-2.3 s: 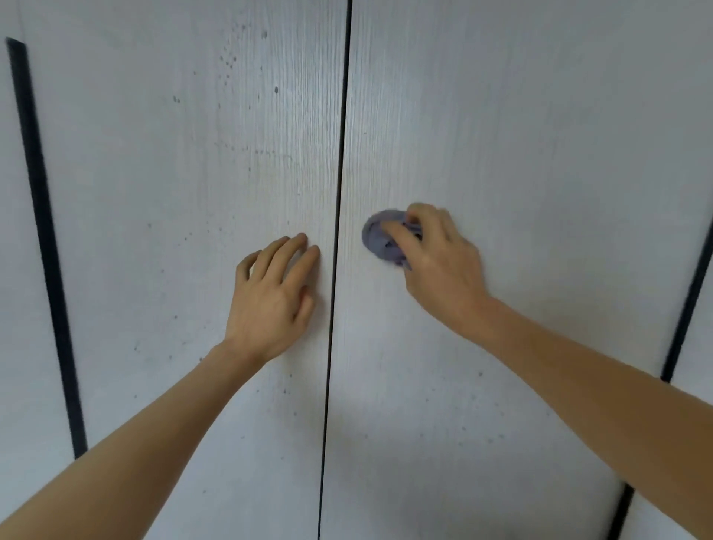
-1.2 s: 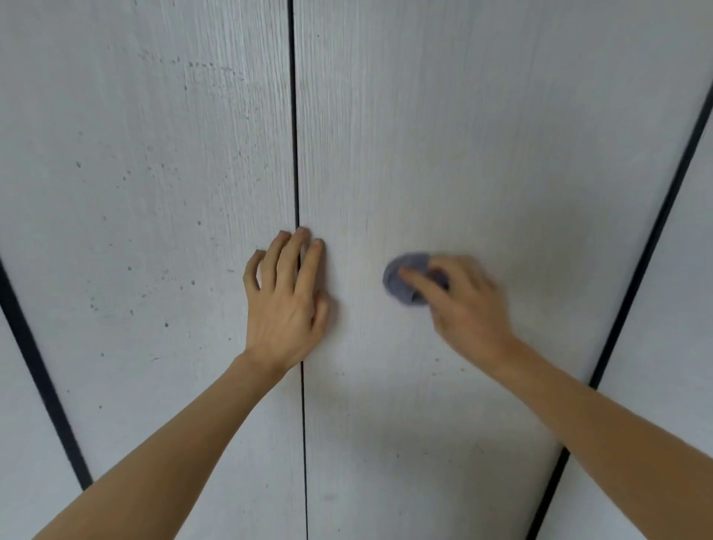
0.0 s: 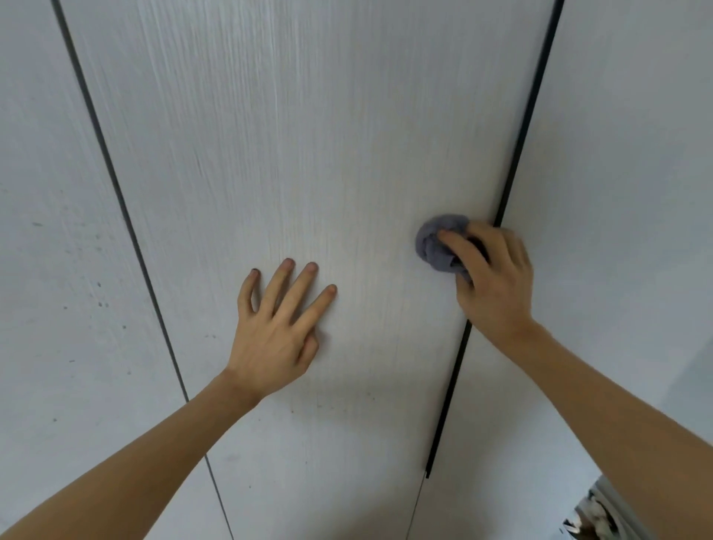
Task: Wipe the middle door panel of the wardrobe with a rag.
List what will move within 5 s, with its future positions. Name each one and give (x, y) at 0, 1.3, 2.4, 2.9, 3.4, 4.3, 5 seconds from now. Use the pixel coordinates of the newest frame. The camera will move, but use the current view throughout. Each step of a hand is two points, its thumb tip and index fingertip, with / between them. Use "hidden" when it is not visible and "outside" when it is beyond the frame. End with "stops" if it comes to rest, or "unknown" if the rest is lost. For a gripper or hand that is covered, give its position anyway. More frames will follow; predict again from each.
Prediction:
purple-gray rag: (447, 244) (412, 374) (326, 358) (297, 319) (251, 300) (195, 309) (259, 346)
left hand: (314, 319)/(326, 278) (311, 371)/(316, 329) (250, 367)/(251, 321) (199, 357)/(196, 310) (173, 321)/(158, 274) (154, 380)/(152, 338) (179, 408)/(171, 371)
right hand: (466, 247)/(447, 227) (430, 378)/(407, 366) (346, 364)/(324, 346) (311, 334)/(295, 303) (268, 313)/(248, 283) (224, 333)/(195, 298) (283, 362)/(267, 341)

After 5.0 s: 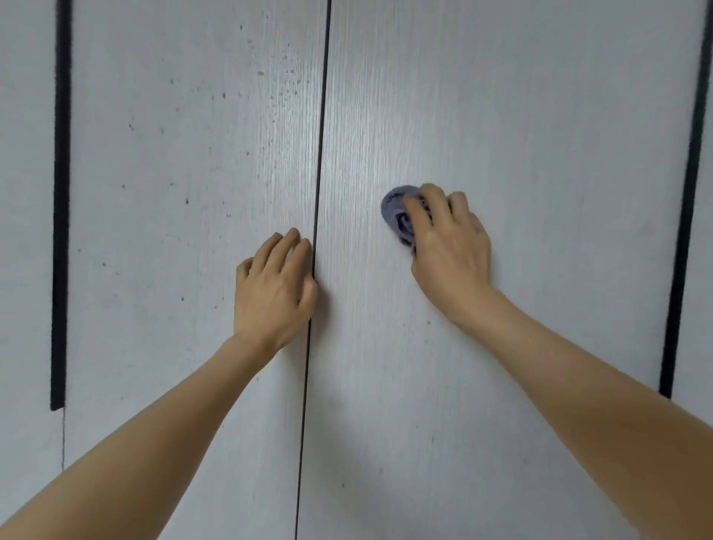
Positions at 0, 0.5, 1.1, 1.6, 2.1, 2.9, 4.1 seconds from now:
purple-gray rag: (404, 215) (474, 237) (392, 298) (348, 371) (403, 400) (448, 396) (614, 382)
left hand: (308, 275)/(304, 250) (319, 278)/(308, 238) (301, 349)/(300, 300) (272, 405)/(274, 353) (286, 418)/(270, 369) (386, 414)/(388, 373) (420, 435)/(416, 389)
right hand: (424, 250)/(416, 202) (484, 265)/(483, 224) (398, 330)/(382, 289) (361, 386)/(340, 361) (414, 413)/(392, 388) (471, 421)/(441, 385) (614, 408)/(612, 361)

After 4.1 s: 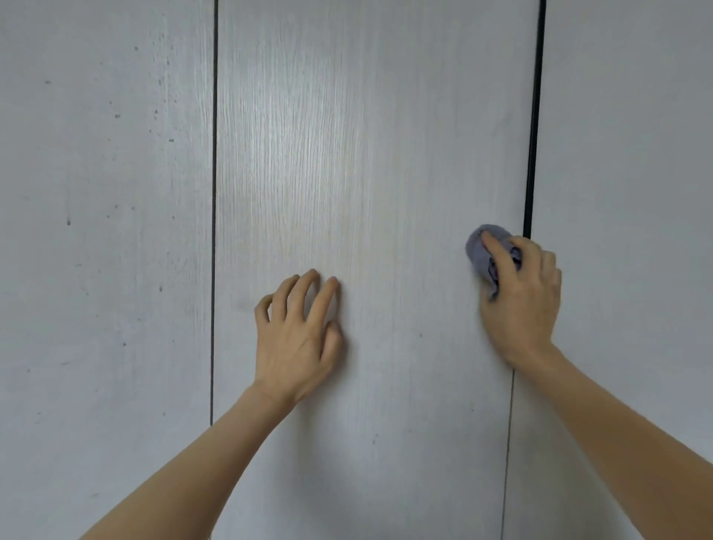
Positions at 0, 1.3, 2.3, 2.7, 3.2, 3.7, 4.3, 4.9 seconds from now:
purple-gray rag: (492, 257) (436, 441) (418, 509) (376, 454) (350, 355) (273, 357) (268, 293) (279, 484)
left hand: (330, 320)/(328, 284) (363, 384)/(366, 351) (364, 467)/(370, 421) (334, 435)/(334, 388) (292, 409)/(292, 363) (224, 390)/(210, 345) (208, 404)/(205, 360) (197, 450)/(203, 405)
right hand: (496, 283)/(489, 236) (440, 437)/(422, 431) (431, 532)/(407, 500) (394, 448)/(370, 437) (362, 364)/(342, 341) (283, 385)/(268, 354) (277, 323)/(265, 285) (303, 496)/(269, 470)

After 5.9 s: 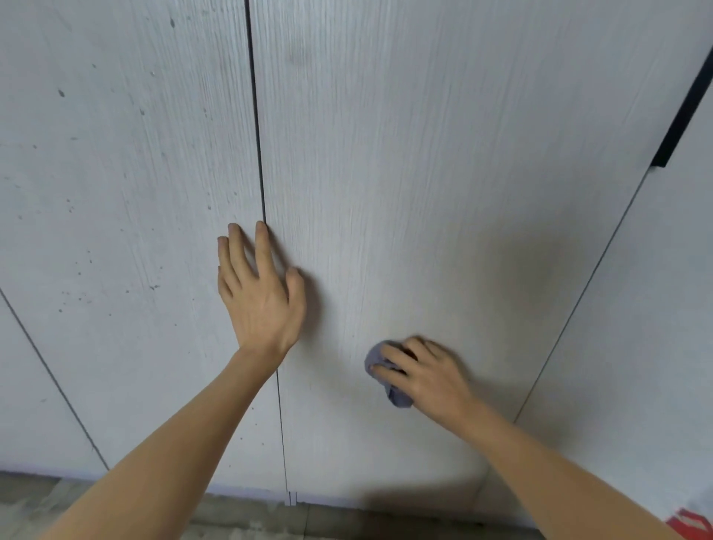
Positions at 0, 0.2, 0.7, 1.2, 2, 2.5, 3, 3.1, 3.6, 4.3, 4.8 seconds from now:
purple-gray rag: (391, 371) (456, 274) (507, 323) (513, 394) (446, 376) (409, 351) (355, 352) (328, 394) (307, 388) (315, 463) (338, 475)
left hand: (290, 268)/(260, 227) (299, 285)/(264, 244) (415, 384)/(439, 340) (433, 375)/(452, 335) (376, 380)/(392, 341) (343, 368)/(351, 328) (299, 358)/(298, 319) (292, 352)/(289, 312) (263, 363)/(261, 324) (272, 419)/(271, 381) (278, 442)/(280, 400)
right hand: (396, 370)/(376, 361) (460, 284)/(444, 253) (501, 324)/(500, 303) (513, 397)/(503, 382) (452, 381)/(434, 360) (408, 357)/(405, 332) (358, 358)/(347, 333) (340, 386)/(324, 376) (314, 385)/(299, 373) (325, 487)/(314, 463) (342, 475)/(336, 468)

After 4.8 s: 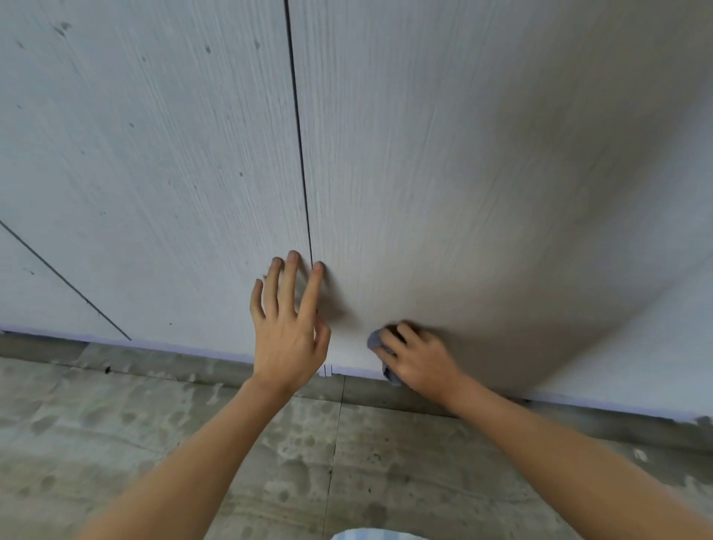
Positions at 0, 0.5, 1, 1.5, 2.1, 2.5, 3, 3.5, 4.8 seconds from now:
purple-gray rag: (387, 351) (501, 329) (581, 274) (618, 313) (590, 336) (564, 368) (414, 354) (471, 364) (323, 350)
left hand: (315, 312)/(314, 260) (391, 363)/(433, 322) (410, 348)/(447, 312) (418, 343)/(451, 310) (414, 340)/(453, 312) (419, 343)/(455, 313) (368, 354)/(400, 316) (333, 362)/(360, 317) (278, 347)/(289, 295)
right hand: (392, 351)/(383, 343) (501, 325)/(496, 311) (570, 263)/(581, 249) (605, 302)/(622, 292) (594, 344)/(608, 323) (569, 368)/(586, 361) (423, 354)/(440, 349) (480, 363)/(487, 353) (329, 360)/(341, 360)

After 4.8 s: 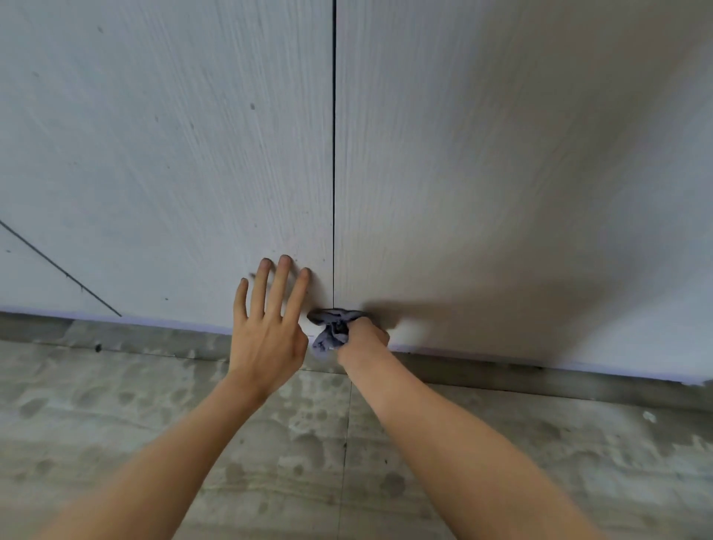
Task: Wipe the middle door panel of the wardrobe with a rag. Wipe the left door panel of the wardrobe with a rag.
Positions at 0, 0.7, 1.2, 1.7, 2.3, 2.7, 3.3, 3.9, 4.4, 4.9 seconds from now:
purple-gray rag: (333, 326) (506, 345) (392, 334) (350, 285) outside (438, 146) hidden hidden hidden hidden
left hand: (285, 324)/(297, 268) (308, 335)/(306, 280) (293, 345)/(303, 282) (266, 322)/(276, 253) (241, 49)/outside outside unknown
right hand: (339, 336)/(354, 336) (507, 351)/(521, 351) (410, 334)/(412, 330) (361, 277)/(355, 264) outside (478, 231)/(458, 181) unknown

